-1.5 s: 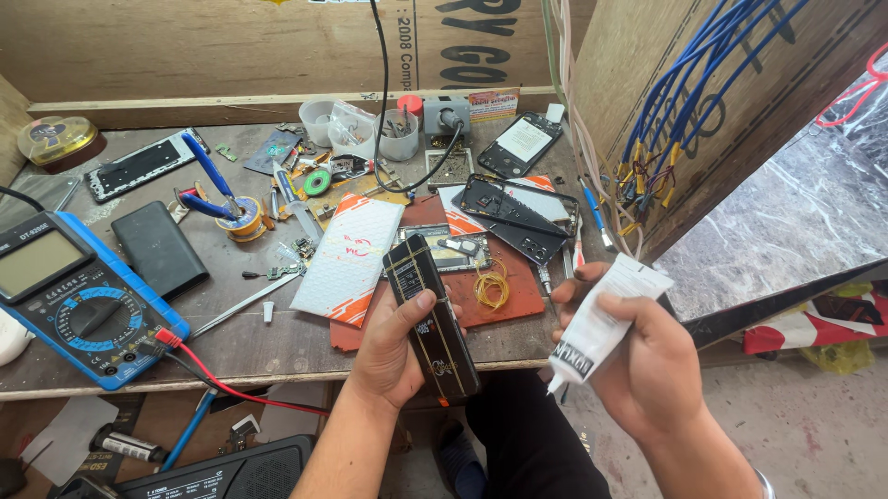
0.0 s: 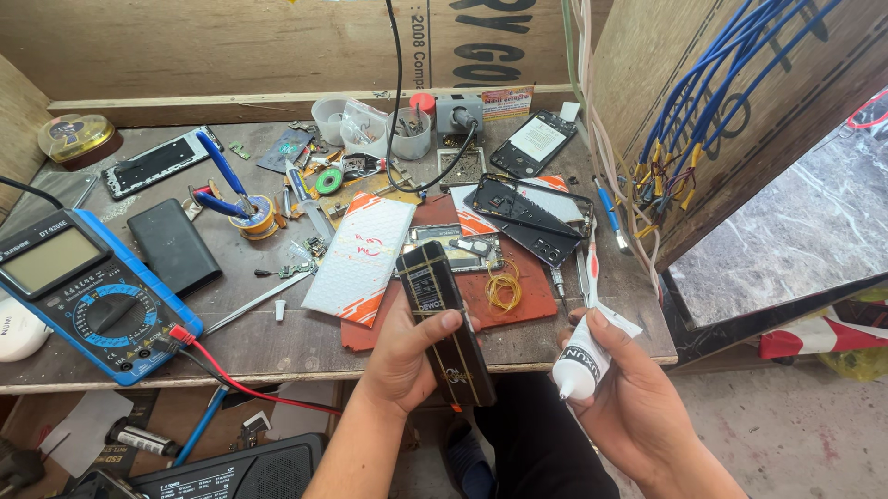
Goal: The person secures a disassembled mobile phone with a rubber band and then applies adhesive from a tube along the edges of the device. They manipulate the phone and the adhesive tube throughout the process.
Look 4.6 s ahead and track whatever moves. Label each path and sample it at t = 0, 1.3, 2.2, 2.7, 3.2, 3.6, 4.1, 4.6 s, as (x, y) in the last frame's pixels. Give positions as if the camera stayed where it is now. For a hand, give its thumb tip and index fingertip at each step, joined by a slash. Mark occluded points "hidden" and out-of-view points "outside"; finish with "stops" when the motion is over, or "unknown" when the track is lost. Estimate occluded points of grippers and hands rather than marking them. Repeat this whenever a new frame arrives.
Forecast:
black phone with rubber bands: (445, 327) (448, 311) (473, 357) (456, 411) (434, 300) (433, 306) (443, 311) (443, 321)
white adhesive tube: (590, 352) (554, 391) (594, 367) (577, 320) (587, 324) (559, 276) (544, 294) (542, 290)
left hand: (453, 315)/(449, 284) (428, 281)/(439, 269) (346, 310)/(427, 313) (463, 379)/(487, 343) (437, 273)/(445, 260) (436, 286)/(444, 264) (443, 289)/(448, 261) (449, 303)/(455, 260)
right hand: (602, 317)/(578, 320) (530, 356)/(529, 336) (558, 350)/(529, 332) (553, 284)/(539, 293) (618, 281)/(582, 292) (578, 292)/(573, 263) (565, 300)/(556, 287) (574, 306)/(556, 291)

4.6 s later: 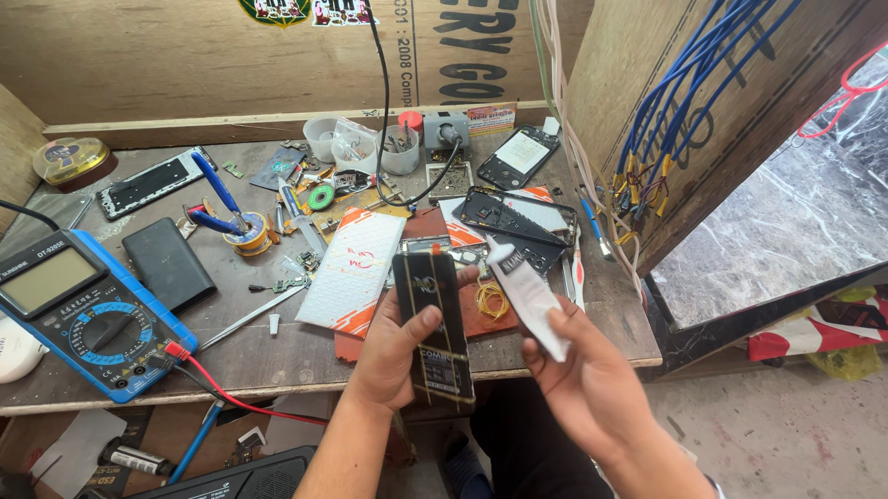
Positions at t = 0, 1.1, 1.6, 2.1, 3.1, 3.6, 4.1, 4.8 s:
black phone with rubber bands: (433, 330) (491, 445) (324, 466) (310, 465) (394, 427) (395, 425) (400, 422) (480, 400)
white adhesive tube: (529, 298) (526, 380) (315, 375) (301, 375) (401, 359) (402, 358) (407, 354) (586, 340)
small white tube cap: (273, 324) (273, 324) (273, 324) (313, 322) (404, 317) (407, 318) (407, 329) (573, 269)
left hand: (438, 312)/(444, 271) (506, 467)/(519, 409) (341, 462)/(332, 400) (329, 456)/(318, 405) (405, 444)/(408, 394) (407, 443)/(411, 399) (414, 440)/(415, 386) (501, 392)/(502, 360)
right hand: (560, 313)/(542, 299) (556, 353)/(561, 356) (308, 335)/(324, 318) (276, 310)/(263, 310) (416, 312)/(407, 300) (418, 313)/(408, 300) (420, 326)/(413, 300) (583, 341)/(586, 292)

